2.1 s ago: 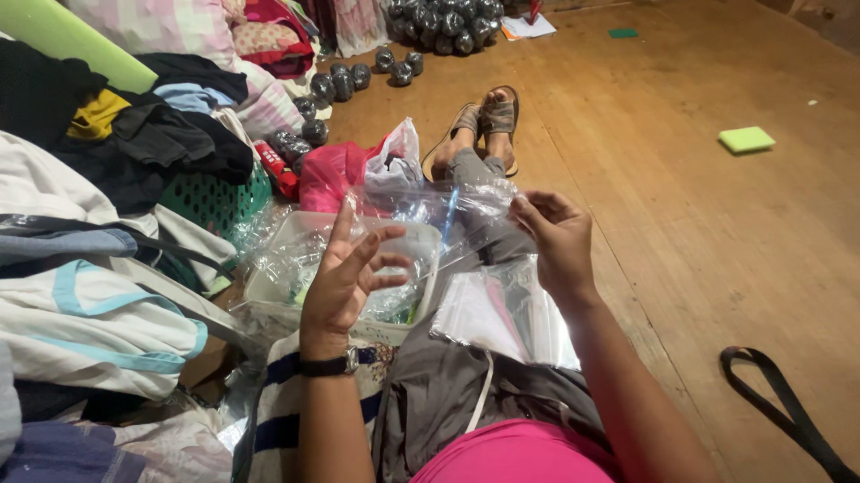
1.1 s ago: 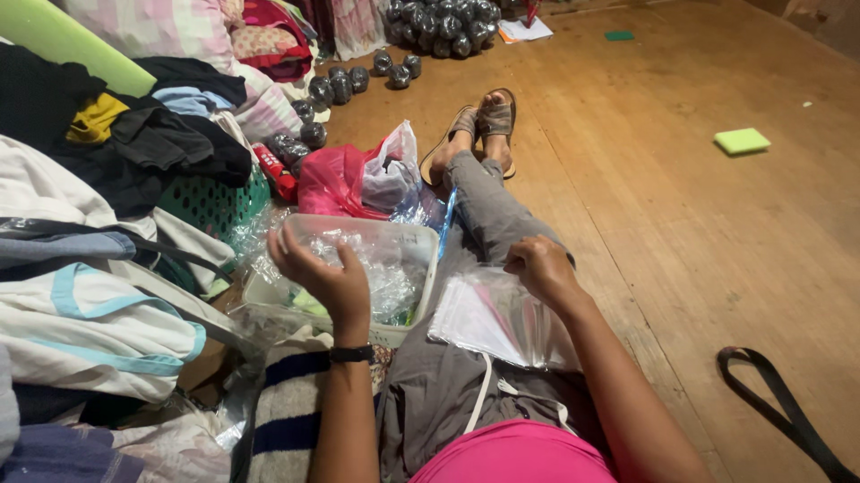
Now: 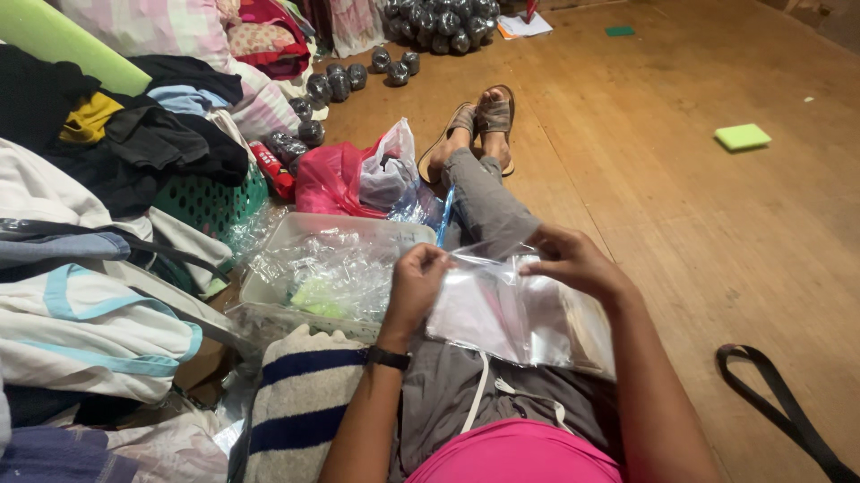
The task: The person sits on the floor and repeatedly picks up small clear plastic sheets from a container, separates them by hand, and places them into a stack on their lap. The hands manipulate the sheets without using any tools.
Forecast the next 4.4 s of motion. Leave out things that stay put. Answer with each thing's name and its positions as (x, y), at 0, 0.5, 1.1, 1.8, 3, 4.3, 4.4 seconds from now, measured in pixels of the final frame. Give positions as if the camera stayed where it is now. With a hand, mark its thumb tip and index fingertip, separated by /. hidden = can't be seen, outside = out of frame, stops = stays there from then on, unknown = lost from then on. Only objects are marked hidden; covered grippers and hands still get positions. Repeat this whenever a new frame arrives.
clear plastic sheet: (511, 303) (513, 301) (511, 287) (503, 285) (489, 284) (470, 277) (468, 277)
left hand: (448, 256)/(450, 260) (405, 244)/(408, 248) (394, 255)/(398, 248) (398, 264)/(392, 233) (439, 255)/(435, 224) (443, 268)/(432, 238) (443, 272)/(440, 254)
right hand: (525, 271)/(528, 255) (594, 256)/(592, 255) (616, 229)/(612, 220) (602, 223)/(603, 207) (454, 262)/(465, 278) (448, 262)/(451, 258) (449, 264)/(454, 260)

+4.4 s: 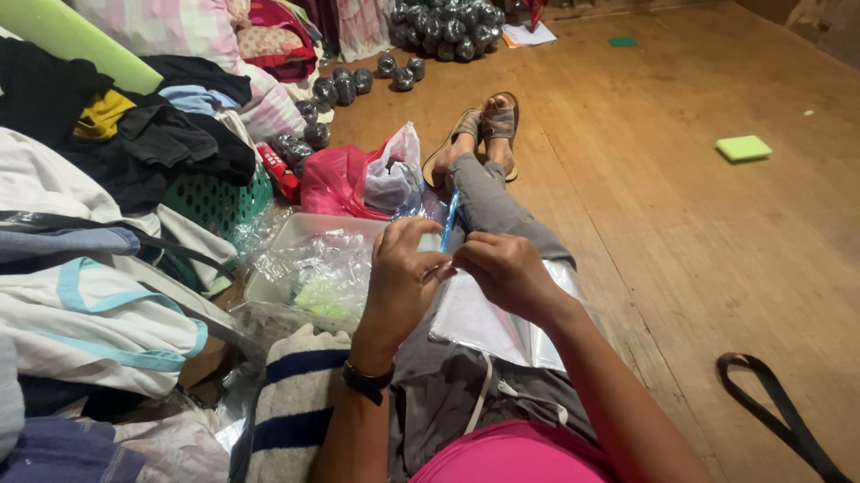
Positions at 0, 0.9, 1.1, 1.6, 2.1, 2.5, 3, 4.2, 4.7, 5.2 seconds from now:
clear plastic sheet: (477, 279) (487, 277) (484, 279) (478, 274) (472, 266) (470, 259) (468, 261) (456, 248) (448, 255) (464, 250)
left hand: (452, 274)/(450, 255) (463, 259)/(461, 246) (461, 262)/(457, 252) (438, 242)/(446, 241) (450, 247)/(457, 241) (461, 248)/(462, 232) (450, 244)/(457, 247) (408, 241)/(407, 235) (379, 276)/(375, 269) (465, 248)/(464, 244)
right hand: (459, 265)/(464, 261) (462, 253)/(468, 244) (465, 250)/(467, 254) (463, 251)/(460, 245) (467, 247)/(469, 245) (466, 241)/(480, 240) (470, 243)/(473, 248) (493, 257)/(488, 238) (534, 228)/(531, 221) (476, 240)/(480, 266)

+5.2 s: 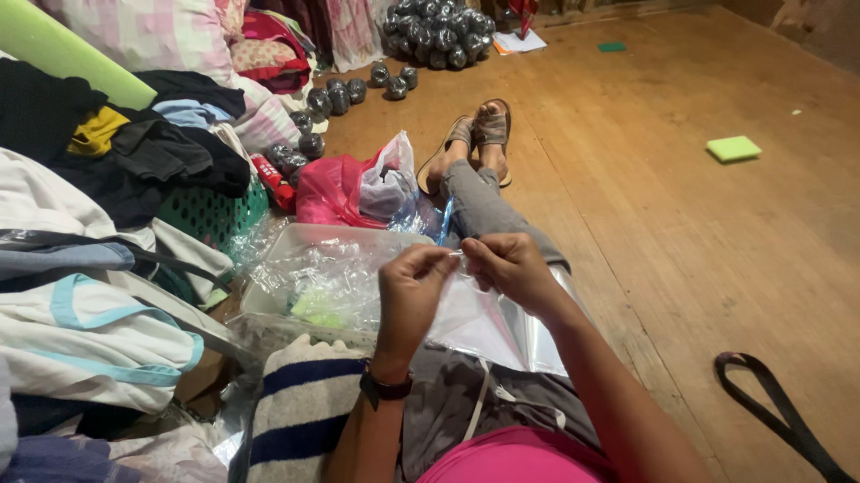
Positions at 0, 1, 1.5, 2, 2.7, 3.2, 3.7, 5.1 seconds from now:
clear plastic sheet: (456, 258) (437, 258) (436, 253) (434, 258) (432, 259) (433, 260) (437, 258) (459, 256)
left hand: (457, 256)/(456, 251) (414, 237)/(415, 258) (407, 238)/(406, 259) (413, 239)/(410, 258) (405, 236)/(405, 256) (408, 238)/(407, 257) (419, 240)/(413, 257) (428, 263)/(436, 266)
right hand: (468, 247)/(472, 273) (462, 255)/(467, 273) (465, 256)/(471, 270) (461, 254)/(463, 268) (468, 256)/(463, 273) (469, 254)/(464, 268) (457, 265)/(459, 276) (503, 229)/(493, 243)

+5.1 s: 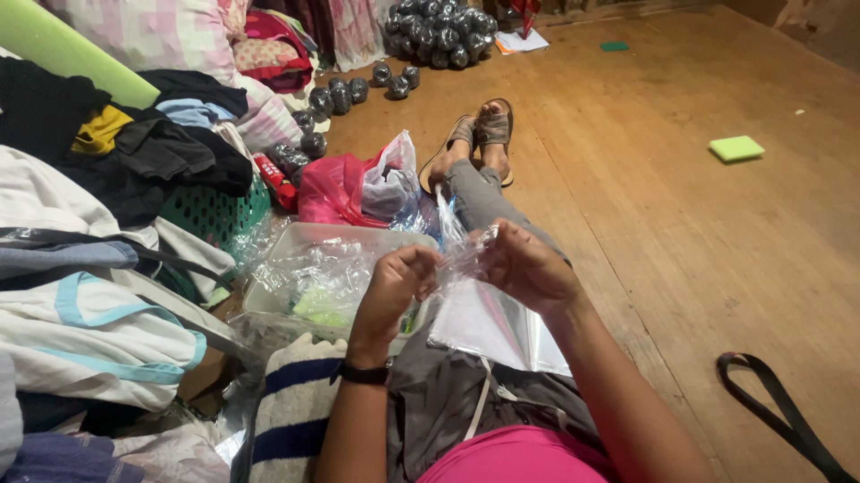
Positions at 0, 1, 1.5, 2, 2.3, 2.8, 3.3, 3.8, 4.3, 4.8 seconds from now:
clear plastic sheet: (462, 255) (442, 264) (452, 258) (443, 267) (444, 265) (439, 232) (351, 271) (355, 272) stops
left hand: (431, 262)/(439, 265) (419, 242)/(426, 248) (439, 259)/(441, 272) (418, 245)/(427, 253) (411, 242)/(421, 247) (380, 252)/(350, 209) (355, 278)/(336, 265) (382, 259)/(360, 240) (457, 306)/(443, 295) (456, 283)/(445, 264)
right hand: (506, 228)/(496, 242) (473, 246)/(468, 260) (486, 244)/(472, 243) (464, 255)/(450, 255) (469, 241)/(464, 226) (534, 205)/(531, 197) (505, 278)/(513, 264) (508, 276)/(516, 270) (509, 276)/(515, 273) (507, 267)/(514, 262)

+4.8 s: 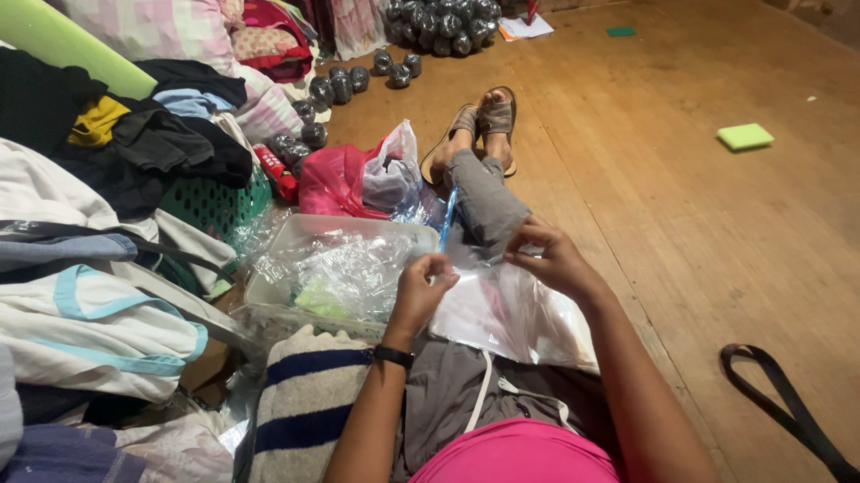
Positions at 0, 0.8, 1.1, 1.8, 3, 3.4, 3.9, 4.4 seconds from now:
clear plastic sheet: (508, 306) (516, 290) (510, 285) (510, 282) (494, 287) (485, 282) (480, 282) (476, 280)
left hand: (455, 275)/(443, 257) (404, 240)/(409, 243) (385, 244)/(389, 241) (388, 259)/(391, 240) (444, 269)/(444, 267) (437, 254)/(428, 211) (438, 272)/(426, 233) (438, 248)/(436, 251)
right hand: (505, 260)/(513, 255) (595, 235)/(593, 233) (603, 217)/(601, 213) (625, 212)/(603, 209) (448, 261)/(445, 273) (456, 254)/(466, 259) (448, 267)/(460, 268) (448, 266)/(454, 261)

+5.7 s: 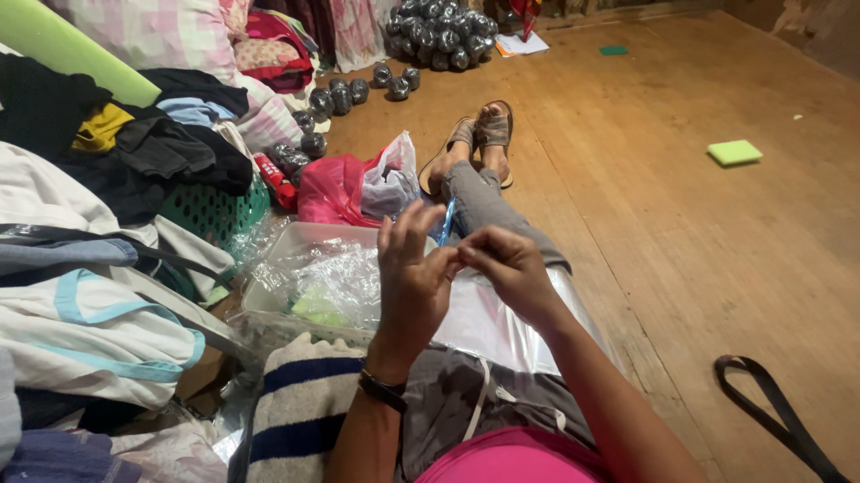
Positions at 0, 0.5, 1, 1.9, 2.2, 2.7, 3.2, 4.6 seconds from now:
clear plastic sheet: (481, 282) (483, 279) (471, 272) (471, 268) (467, 265) (456, 262) (411, 243) (433, 261)
left hand: (461, 259)/(455, 255) (436, 248)/(449, 245) (446, 254)/(454, 248) (461, 257)/(464, 250) (450, 252)/(456, 251) (440, 255)/(442, 253) (332, 244)/(326, 234) (408, 236)/(404, 243)
right hand: (466, 252)/(461, 253) (461, 252)/(465, 248) (468, 257)/(470, 254) (469, 253)/(476, 250) (472, 248)/(476, 251) (461, 241)/(468, 250) (487, 244)/(484, 237) (456, 253)/(460, 266)

